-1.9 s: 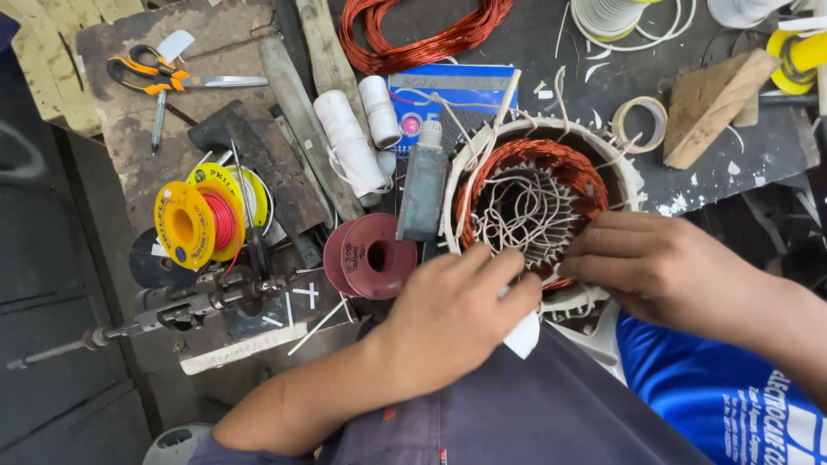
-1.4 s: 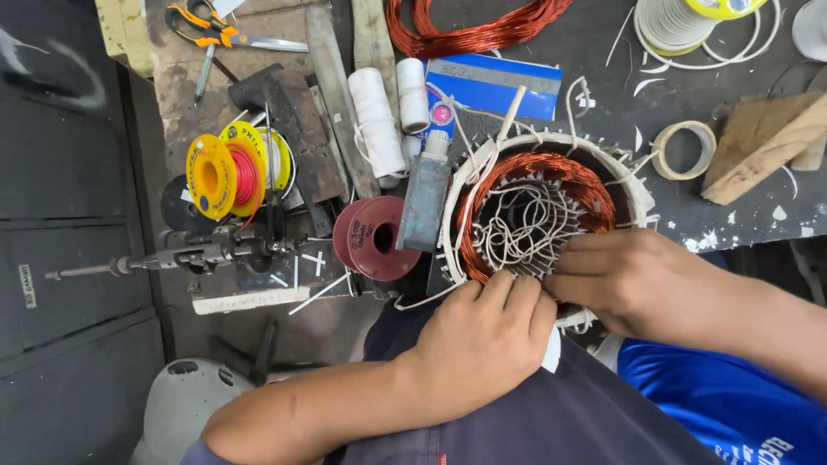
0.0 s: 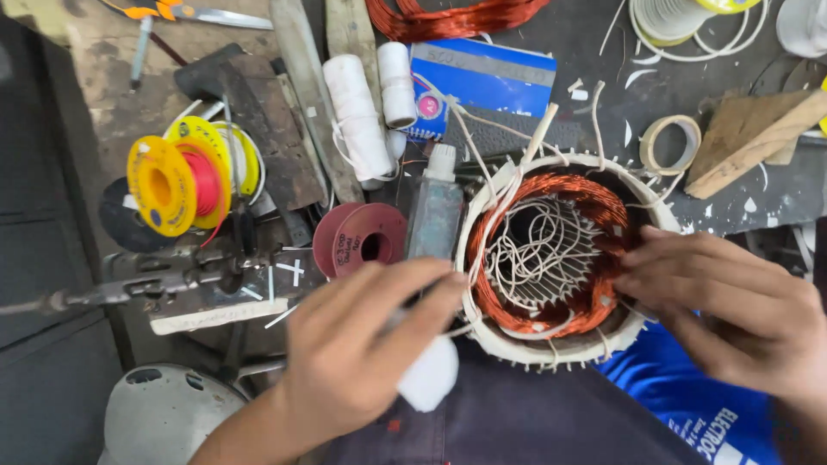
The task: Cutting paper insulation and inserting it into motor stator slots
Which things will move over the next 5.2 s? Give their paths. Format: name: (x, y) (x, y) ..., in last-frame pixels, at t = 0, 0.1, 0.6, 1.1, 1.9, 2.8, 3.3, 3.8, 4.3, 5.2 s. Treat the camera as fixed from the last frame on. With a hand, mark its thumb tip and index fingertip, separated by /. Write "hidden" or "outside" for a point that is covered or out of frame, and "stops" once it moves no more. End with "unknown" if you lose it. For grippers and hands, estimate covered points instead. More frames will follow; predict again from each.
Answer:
stack of white insulation papers: (429, 372) (390, 346) (478, 349) (490, 410) (510, 423) (523, 423) (503, 421) (415, 267) (506, 291) (512, 271)
white insulation paper piece: hidden hidden hidden hidden hidden hidden hidden hidden (584, 312) (603, 295)
left hand: (445, 296)/(456, 286) (433, 281)/(428, 263) (488, 287)/(481, 297) (519, 356)/(494, 338) (507, 362)/(513, 344) (511, 369)/(526, 346) (526, 384)/(538, 352) (425, 254)/(483, 241) (561, 292)/(560, 273) (573, 287)/(576, 261)
right hand: (649, 301)/(629, 294) (654, 313)/(627, 296) (574, 323)/(570, 311) (552, 355)/(531, 325) (560, 336)/(539, 331) (585, 333)/(549, 337) (640, 343)/(591, 320) (691, 302)/(681, 288) (632, 425)/(611, 353) (673, 310)/(677, 262)

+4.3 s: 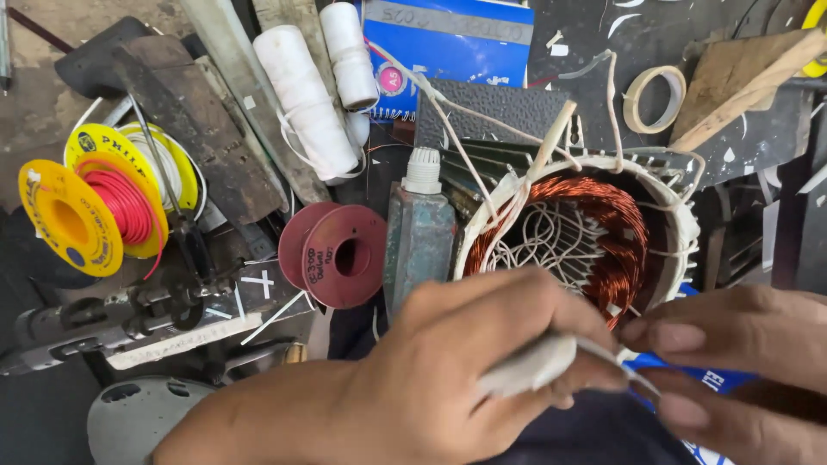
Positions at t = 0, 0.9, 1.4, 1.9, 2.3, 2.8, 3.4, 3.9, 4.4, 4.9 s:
motor stator with copper windings: (574, 265) (574, 265) (568, 267) (575, 262) (576, 255) (554, 252) (556, 258) (549, 252) (556, 246) (553, 238)
stack of white insulation papers: (530, 367) (534, 336) (594, 312) (581, 310) (582, 305) (603, 269) (608, 278) (607, 267) (608, 250) (604, 227)
white insulation paper piece: (618, 366) (642, 349) (678, 267) hidden hidden hidden hidden hidden (575, 290) (584, 315)
left hand: (601, 366)/(600, 345) (615, 359)/(614, 321) (604, 305)/(647, 250) (565, 244)/(599, 234) (559, 229)/(586, 235) (569, 185)/(591, 200) (586, 168)/(601, 191) (575, 164)/(594, 181) (567, 166)/(599, 185) (555, 178)/(596, 174)
right hand: outside/(646, 402) (717, 350)/(729, 302) (677, 310)/(728, 269) (614, 288)/(630, 306) (644, 283)/(628, 293) (644, 288)/(606, 281) (619, 303)/(603, 292) (610, 306)/(588, 306) (602, 329)/(563, 332) (598, 357)/(566, 344)

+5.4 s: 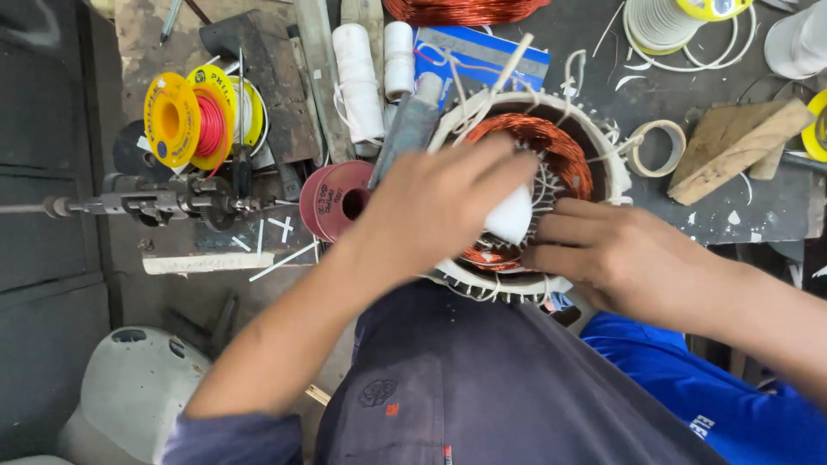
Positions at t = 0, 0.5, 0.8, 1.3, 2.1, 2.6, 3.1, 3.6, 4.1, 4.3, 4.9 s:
motor stator with copper windings: (527, 194) (518, 197) (523, 197) (530, 199) (514, 195) (522, 192) (513, 196) (523, 199) (530, 209) (538, 198) (569, 221)
stack of white insulation papers: (510, 216) (478, 292) (490, 305) (494, 303) (532, 342) (516, 344) (500, 346) (454, 319) (454, 314) (448, 303) (512, 293)
left hand: (481, 170)/(523, 164) (454, 251)/(476, 250) (480, 253)/(491, 252) (500, 255)/(497, 258) (532, 274)/(529, 259) (531, 281)/(525, 269) (504, 293)/(521, 279) (446, 264)/(464, 262) (464, 268)/(470, 260) (400, 291)/(464, 249) (547, 296)/(568, 243)
right hand: (573, 259)/(534, 268) (552, 262)/(515, 264) (546, 268)/(520, 268) (542, 277)/(520, 267) (606, 243)/(595, 218) (581, 271)/(559, 241) (574, 264)/(550, 248) (557, 267)/(548, 263) (566, 245)/(565, 265) (541, 263)/(544, 272) (628, 293)/(624, 250)

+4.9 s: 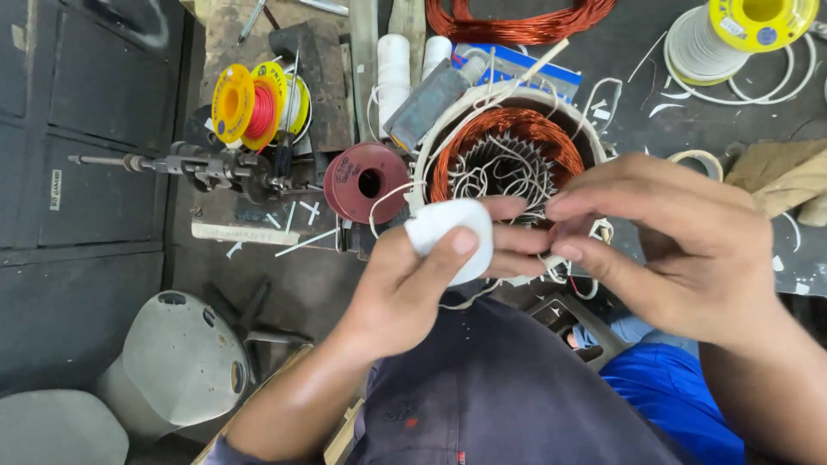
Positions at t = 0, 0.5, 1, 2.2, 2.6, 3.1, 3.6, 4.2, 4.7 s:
motor stator with copper windings: (508, 178) (455, 153) (448, 130) (465, 140) (445, 135) (443, 132) (442, 121) (435, 110) (448, 127)
stack of white insulation papers: (452, 239) (474, 164) (433, 132) (452, 130) (441, 123) (439, 122) (438, 123) (438, 120) (447, 122)
white insulation paper piece: hidden (534, 170) (529, 157) (524, 164) (518, 204) hidden hidden hidden hidden
left hand: (471, 234)/(516, 207) (522, 169)/(497, 195) (467, 113)/(438, 114) (462, 107)/(451, 105) (465, 98)/(438, 103) (462, 95)/(436, 105) (464, 98)/(440, 100) (458, 86)/(436, 98) (468, 91)/(439, 104)
right hand: (556, 249)/(554, 208) (608, 239)/(558, 207) (540, 194)/(515, 173) (525, 196)/(524, 183) (534, 205)/(525, 197) (524, 207)/(534, 204) (531, 213)/(519, 212) (536, 221)/(526, 222) (550, 214)/(533, 211)

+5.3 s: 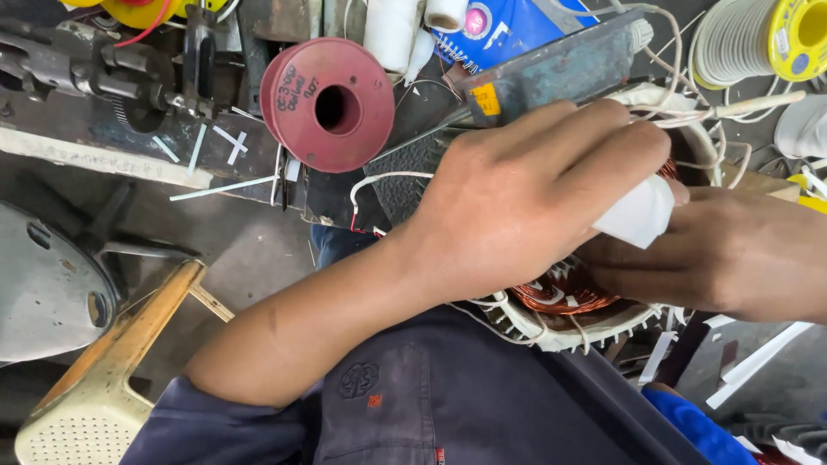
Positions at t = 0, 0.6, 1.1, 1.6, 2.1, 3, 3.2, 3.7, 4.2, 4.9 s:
motor stator with copper windings: (588, 217) (586, 217) (603, 220) (622, 233) (623, 226) (623, 217) (621, 215) (629, 219) (639, 183) (641, 230)
stack of white insulation papers: (637, 213) (637, 212) (639, 201) (646, 177) (593, 373) (602, 378) (593, 381) (578, 397) (573, 381) (554, 408)
left hand: (598, 149)/(632, 159) (603, 143)/(632, 161) (565, 148)/(634, 156) (634, 149)/(652, 152) (580, 332)/(581, 331) (583, 327)/(578, 345) (567, 325)/(566, 342) (576, 334)/(589, 303) (586, 326)/(575, 288) (557, 336)/(554, 333)
right hand: (636, 286)/(594, 267) (633, 312)/(590, 288) (617, 316)/(602, 294) (617, 349)/(595, 319) (646, 322)/(622, 312) (616, 292)/(610, 309) (620, 289)/(636, 316) (687, 283)/(658, 279) (643, 330)/(605, 294) (574, 331)/(572, 310)

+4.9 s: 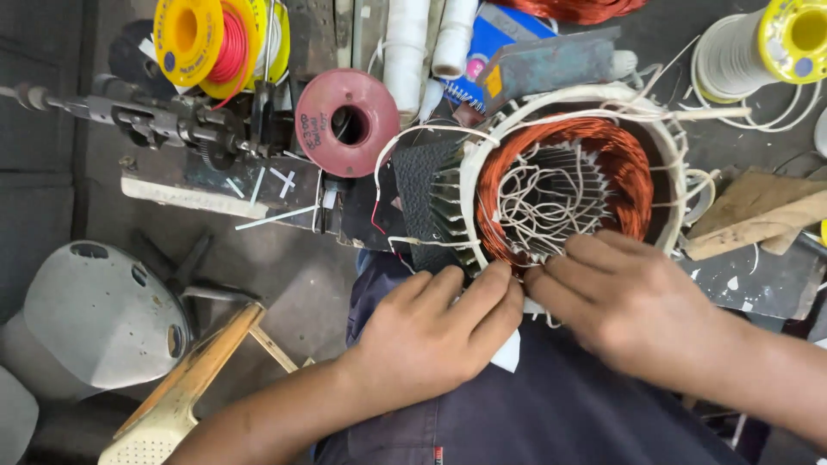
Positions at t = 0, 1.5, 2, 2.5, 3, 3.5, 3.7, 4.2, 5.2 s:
motor stator with copper windings: (571, 198) (572, 193) (584, 199) (605, 206) (597, 199) stops
stack of white insulation papers: (507, 351) hidden (414, 235) (408, 228) (370, 212) (499, 255) (520, 243) (567, 244) (545, 149)
white insulation paper piece: hidden hidden hidden hidden hidden hidden (578, 285) (613, 293) (641, 249)
left hand: (503, 286)/(506, 289) (499, 268)/(509, 257) (467, 234)/(428, 184) (467, 260)/(413, 159) (434, 236)/(423, 197) (544, 263)/(563, 257) (585, 278)/(574, 267) (640, 252)/(602, 311) (600, 140)/(602, 119)
right hand: (535, 297)/(539, 283) (664, 288)/(663, 272) (584, 315)/(602, 287) (614, 361)/(644, 312) (748, 366)/(786, 332) (606, 346)/(600, 313) (611, 372)/(600, 320) (671, 325)/(658, 293) (658, 308)/(623, 261)

